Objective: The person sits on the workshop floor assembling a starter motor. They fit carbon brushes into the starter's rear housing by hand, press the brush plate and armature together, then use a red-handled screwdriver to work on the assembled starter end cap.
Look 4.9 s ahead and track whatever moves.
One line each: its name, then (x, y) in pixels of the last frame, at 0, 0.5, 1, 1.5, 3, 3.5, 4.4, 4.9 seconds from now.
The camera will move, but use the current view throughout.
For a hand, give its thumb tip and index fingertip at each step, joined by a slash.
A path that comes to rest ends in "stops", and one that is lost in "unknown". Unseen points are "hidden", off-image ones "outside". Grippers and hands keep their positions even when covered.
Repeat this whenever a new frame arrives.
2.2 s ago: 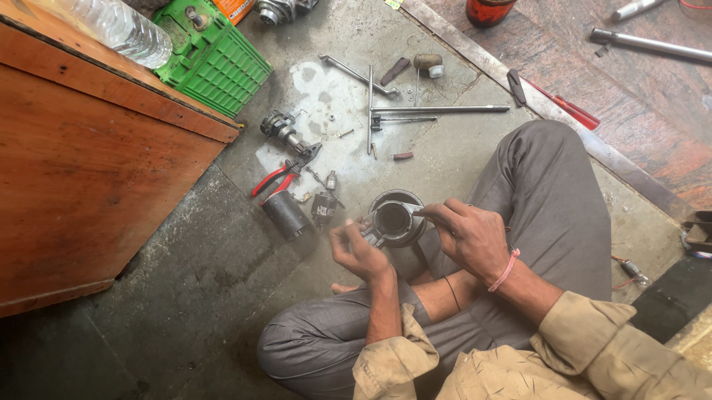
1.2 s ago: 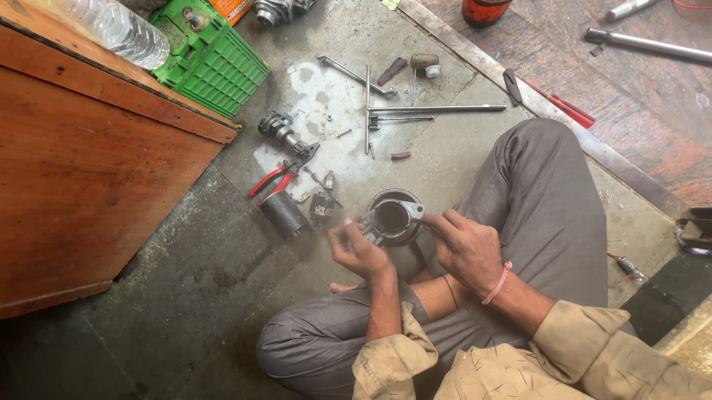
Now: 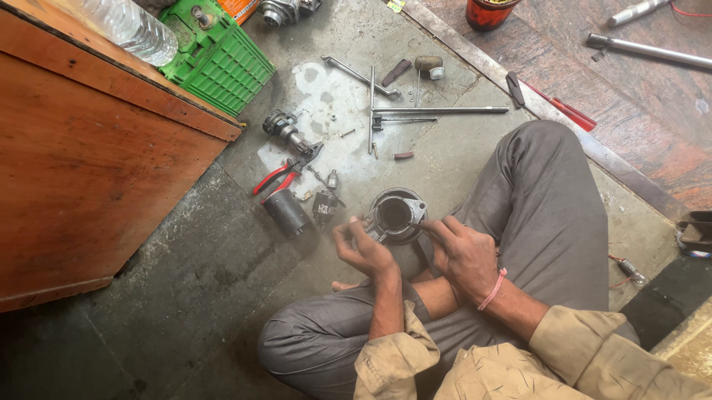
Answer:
red hacksaw blade: (423, 226) (428, 220) (424, 213) hidden hidden (465, 136) (453, 136) (451, 137)
left hand: (352, 221)/(361, 223) (355, 220)/(364, 223) (354, 221)/(363, 224) (353, 219)/(360, 227) (301, 224)/(295, 222) (352, 201)/(317, 186) (369, 206)/(336, 188) (379, 207)/(345, 190)
right hand: (432, 235)/(422, 225) (437, 228)/(427, 219) (436, 221)/(428, 213) (437, 220)/(423, 206) (421, 140)/(412, 130) (437, 149)/(427, 128) (420, 144)/(415, 125) (285, 147)/(298, 84)

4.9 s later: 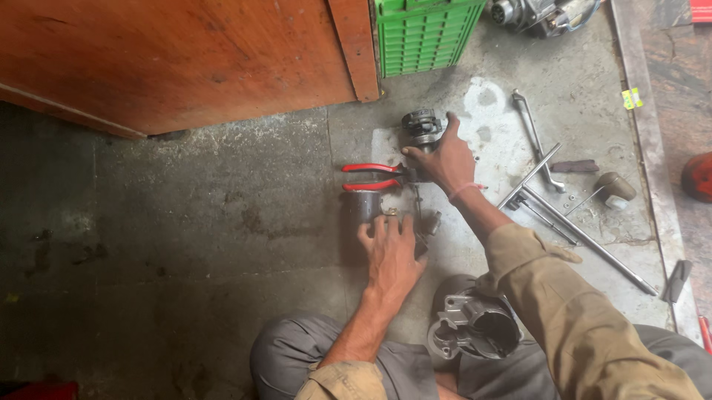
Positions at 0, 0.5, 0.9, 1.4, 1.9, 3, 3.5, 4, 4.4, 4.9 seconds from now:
aluminium starter nose housing: (478, 328) (478, 328) (478, 328) (467, 325) (502, 360) (536, 357) outside (562, 365) (555, 370) (543, 362)
starter drive gear and shaft assembly: (423, 129) (459, 147) (522, 302) (536, 327) (587, 353) (495, 362) (492, 356) (477, 343) (473, 339) (461, 325)
red hacksaw blade: (556, 265) (563, 273) (570, 281) stops
left hand: (425, 258)/(408, 219) (421, 253)/(411, 224) (411, 231)/(396, 202) (414, 302)/(450, 238) (429, 298)/(475, 272) (493, 369)/(450, 276) (465, 362)/(456, 286) (459, 350)/(445, 278) (444, 350)/(454, 274) (450, 344)/(445, 256)
right hand: (394, 143)/(455, 94) (452, 161)/(474, 117) (470, 320)/(534, 249) (475, 338)/(538, 283) (528, 358)/(601, 306) (461, 347)/(517, 303) (509, 306)/(539, 268) (495, 301)/(483, 280) (494, 309)/(483, 293) (512, 211)/(526, 194)

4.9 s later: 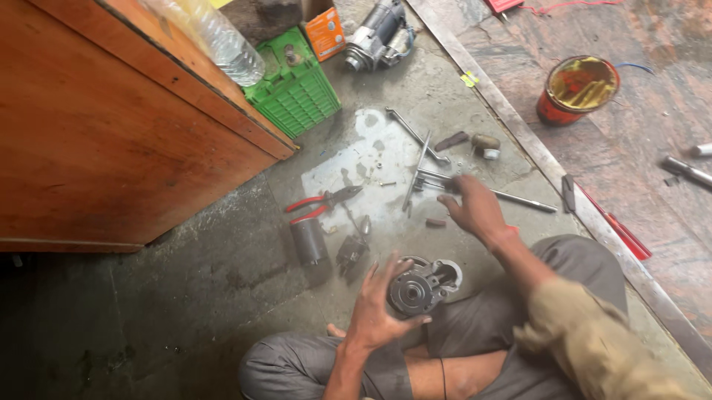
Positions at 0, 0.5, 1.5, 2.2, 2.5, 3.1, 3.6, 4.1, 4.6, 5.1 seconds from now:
small black fork lever: (419, 183) (425, 186) (450, 225) (446, 281) (443, 283) (449, 286) hidden hidden hidden (451, 276)
left hand: (429, 321)/(393, 246) (434, 320)/(401, 249) (436, 317)/(401, 244) (439, 319)/(405, 244) (439, 318)/(406, 243) (440, 312)/(407, 239) (441, 312)/(408, 239) (438, 308)/(415, 244) (438, 306)/(420, 255) (445, 311)/(425, 260)
right hand: (424, 189)/(431, 172) (404, 194)/(402, 164) (460, 231)/(450, 211) (457, 299)/(448, 284) (452, 296)/(442, 288) (457, 292)/(446, 280) (453, 279)/(424, 252) (455, 286)/(431, 260) (451, 287)/(429, 268) (454, 305)/(438, 241)

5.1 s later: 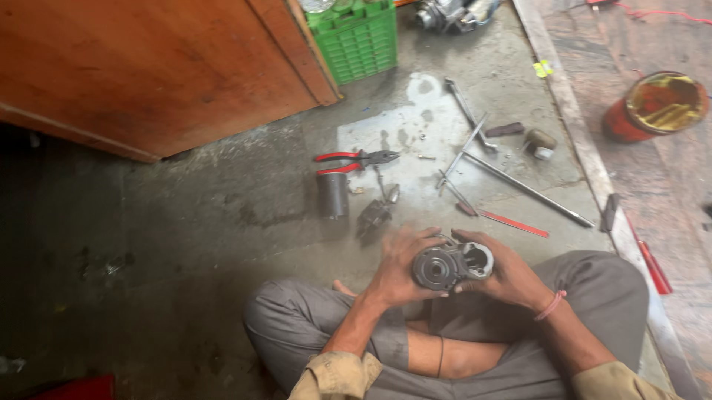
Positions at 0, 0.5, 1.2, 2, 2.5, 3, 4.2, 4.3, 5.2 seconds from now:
aluminium starter nose housing: (456, 263) (458, 260) (460, 206) (447, 205) stops
round dark metal support ring: hidden hidden (449, 226) (431, 219) stops
starter drive gear and shaft assembly: (436, 269) (439, 267) (442, 210) stops
black cylindrical motor casing: (333, 194) (333, 194) (333, 194) (327, 192) (402, 271) (406, 274) (322, 199) (333, 202) (319, 218)
armature with brush plate and silver end cap: (335, 216) (335, 216) (335, 216) (323, 187) (394, 252) (398, 257) (321, 194) (331, 197) (300, 217)
small black fork lever: (461, 264) (468, 262) (472, 197) hidden hidden hidden hidden hidden hidden
left hand: (445, 295)/(440, 242) (449, 291)/(447, 242) (467, 238)/(454, 169) (346, 178)/(309, 164) (408, 254)/(398, 245) (418, 262)/(400, 249) (354, 187)/(313, 172) (357, 184)/(316, 170) (314, 196)/(316, 196)
right hand: (455, 292)/(456, 227) (447, 297)/(439, 238) (448, 233)/(472, 219) (447, 232)/(466, 214) (412, 304)/(416, 253) (415, 301)/(425, 261) (429, 262)/(440, 236) (428, 259)/(441, 237) (424, 266)/(431, 244)

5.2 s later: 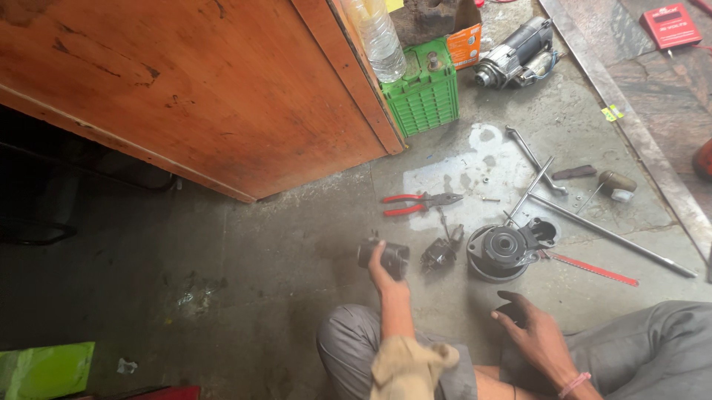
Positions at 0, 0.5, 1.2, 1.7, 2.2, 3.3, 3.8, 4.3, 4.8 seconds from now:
black cylindrical motor casing: (384, 256) (470, 324) (481, 331) (477, 326) (494, 339) (370, 248) (373, 256) (374, 263) (374, 263)
armature with brush plate and silver end cap: (366, 253) (459, 303) (470, 306) (466, 302) (460, 300) (466, 301) (444, 311) (444, 308) (473, 328)
left hand: (379, 235)/(380, 235) (468, 304)/(465, 297) (485, 312)/(487, 316) (483, 310)/(478, 307) (497, 316)/(485, 316) (393, 253)/(352, 237) (397, 254)/(343, 237) (464, 340)/(464, 309) (486, 361)/(480, 294)
right hand: (492, 313)/(500, 291) (476, 366)/(480, 301) (483, 358)/(495, 314) (485, 350)/(493, 315) (510, 342)/(505, 323) (451, 320)/(477, 283) (449, 332)/(436, 317) (445, 337)/(435, 304) outside

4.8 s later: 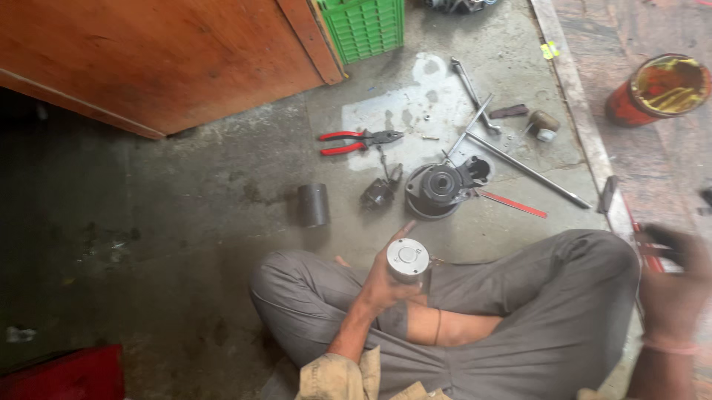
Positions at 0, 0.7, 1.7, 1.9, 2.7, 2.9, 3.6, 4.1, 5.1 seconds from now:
armature with brush plate and silver end cap: (407, 261) (417, 252) (409, 223) (417, 231) (448, 321) (441, 336) (447, 368) (451, 381) (442, 384)
red-handled screwdriver: (646, 247) (644, 229) (481, 244) (460, 248) (429, 259) stops
left hand: (417, 289)/(415, 230) (416, 289)/(427, 221) (371, 191)/(419, 208) (387, 188)/(422, 214) (445, 314)/(427, 294) (427, 316)/(405, 329) (428, 349)/(392, 367) (432, 376)/(385, 385) (431, 373)/(391, 393)
right hand: (620, 243)/(655, 221) (629, 222)/(629, 238) (489, 255)/(495, 242) (458, 244)/(443, 232) (481, 366)/(485, 292) (473, 382)/(471, 308) (485, 395)/(464, 349) outside/(463, 355) outside/(449, 360)

